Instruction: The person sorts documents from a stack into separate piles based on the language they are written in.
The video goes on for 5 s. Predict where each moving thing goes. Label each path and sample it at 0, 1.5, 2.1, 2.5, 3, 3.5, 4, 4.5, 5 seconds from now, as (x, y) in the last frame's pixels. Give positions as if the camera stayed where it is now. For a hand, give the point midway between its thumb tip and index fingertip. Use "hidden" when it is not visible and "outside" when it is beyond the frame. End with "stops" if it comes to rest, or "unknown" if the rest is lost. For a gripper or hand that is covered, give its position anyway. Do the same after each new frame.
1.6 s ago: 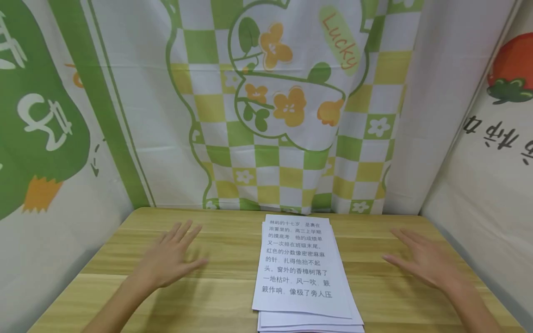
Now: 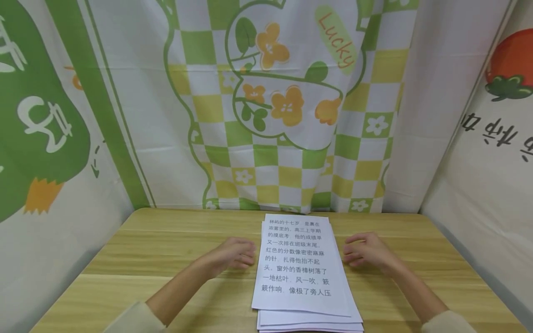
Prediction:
sheet of paper with Chinese text: (300, 260) (300, 260) (302, 262) (303, 260) (290, 251) (269, 242) (249, 242) (231, 244) (218, 249)
left hand: (248, 245) (251, 243) (255, 244) (259, 246) (247, 241) (226, 233) (206, 232) (190, 233) (177, 235)
right hand: (335, 244) (332, 244) (329, 242) (326, 243) (316, 238) (299, 232) (280, 231) (263, 234) (251, 237)

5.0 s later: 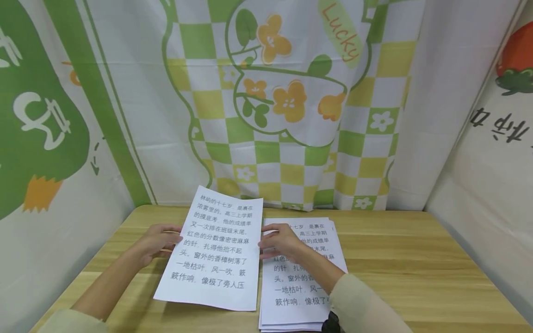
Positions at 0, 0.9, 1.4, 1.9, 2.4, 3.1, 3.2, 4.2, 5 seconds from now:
sheet of paper with Chinese text: (219, 247) (210, 257) stops
left hand: (178, 234) (171, 242) (171, 243) (169, 243) (192, 241) (221, 243) (227, 243) (244, 249) (248, 250)
right hand: (253, 235) (243, 244) (244, 242) (245, 240) (259, 239) (305, 236) (311, 236) (336, 239) (337, 240)

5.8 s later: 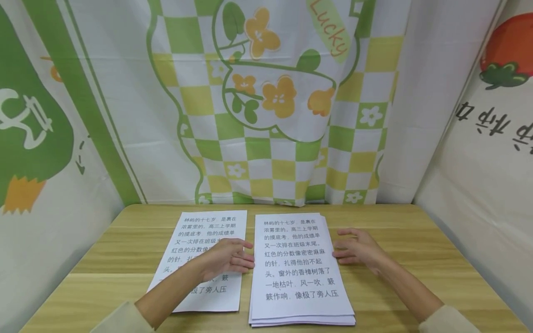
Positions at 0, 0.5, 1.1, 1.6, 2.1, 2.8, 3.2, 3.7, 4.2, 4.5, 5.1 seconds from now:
sheet of paper with Chinese text: (296, 261) (296, 261) (296, 261) (296, 261) (295, 260) (296, 254) (293, 256) (288, 253) (274, 251) (264, 249) (246, 249)
left hand: (242, 248) (241, 248) (242, 248) (242, 247) (242, 248) (249, 249) (246, 248) (240, 244) (226, 241) (216, 239) (200, 235)
right hand: (329, 236) (329, 237) (330, 239) (329, 239) (321, 242) (323, 242) (321, 243) (318, 241) (305, 237) (296, 235) (279, 234)

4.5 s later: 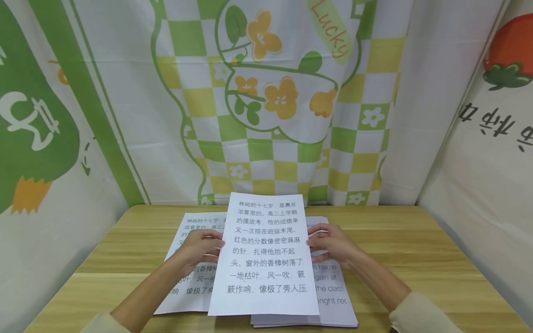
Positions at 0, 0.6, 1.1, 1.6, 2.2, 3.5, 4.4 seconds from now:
sheet of paper with Chinese text: (266, 250) (248, 250) (234, 255) (222, 257) (212, 255) (208, 258) (208, 257)
left hand: (218, 240) (203, 236) (189, 239) (177, 239) (170, 239) (166, 239) (218, 246)
right hand: (298, 236) (281, 235) (266, 240) (255, 242) (247, 241) (243, 243) (288, 245)

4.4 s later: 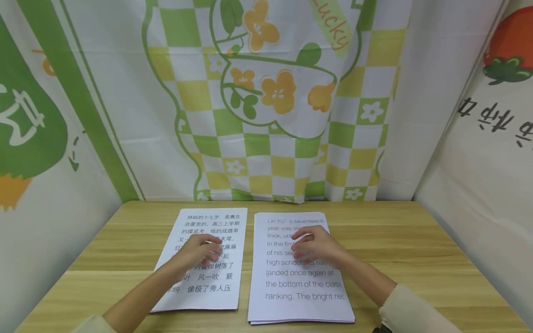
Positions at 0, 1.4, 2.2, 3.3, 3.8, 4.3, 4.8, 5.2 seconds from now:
sheet of paper with English text: (297, 262) (297, 262) (297, 262) (296, 255) (297, 259) (306, 256) (319, 252) (333, 249)
left hand: (214, 243) (240, 249) (243, 250) (244, 249) (249, 252) (257, 248) (271, 243) (286, 239)
right hand: (285, 242) (330, 240) (329, 241) (321, 245) (321, 245) (329, 240) (343, 235) (355, 233)

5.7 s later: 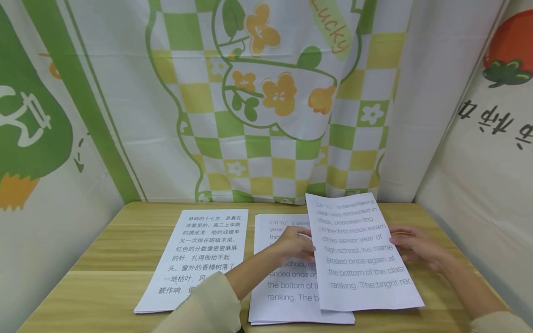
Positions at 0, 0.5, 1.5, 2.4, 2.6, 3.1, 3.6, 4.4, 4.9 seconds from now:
sheet of paper with English text: (353, 248) (368, 249) (383, 254) stops
left hand: (307, 241) (321, 241) (339, 249) (335, 249) (324, 243) (279, 235) (252, 233) (247, 239) (248, 240)
right hand: (375, 235) (390, 234) (406, 239) (394, 233) (373, 233) (337, 241) (332, 243) stops

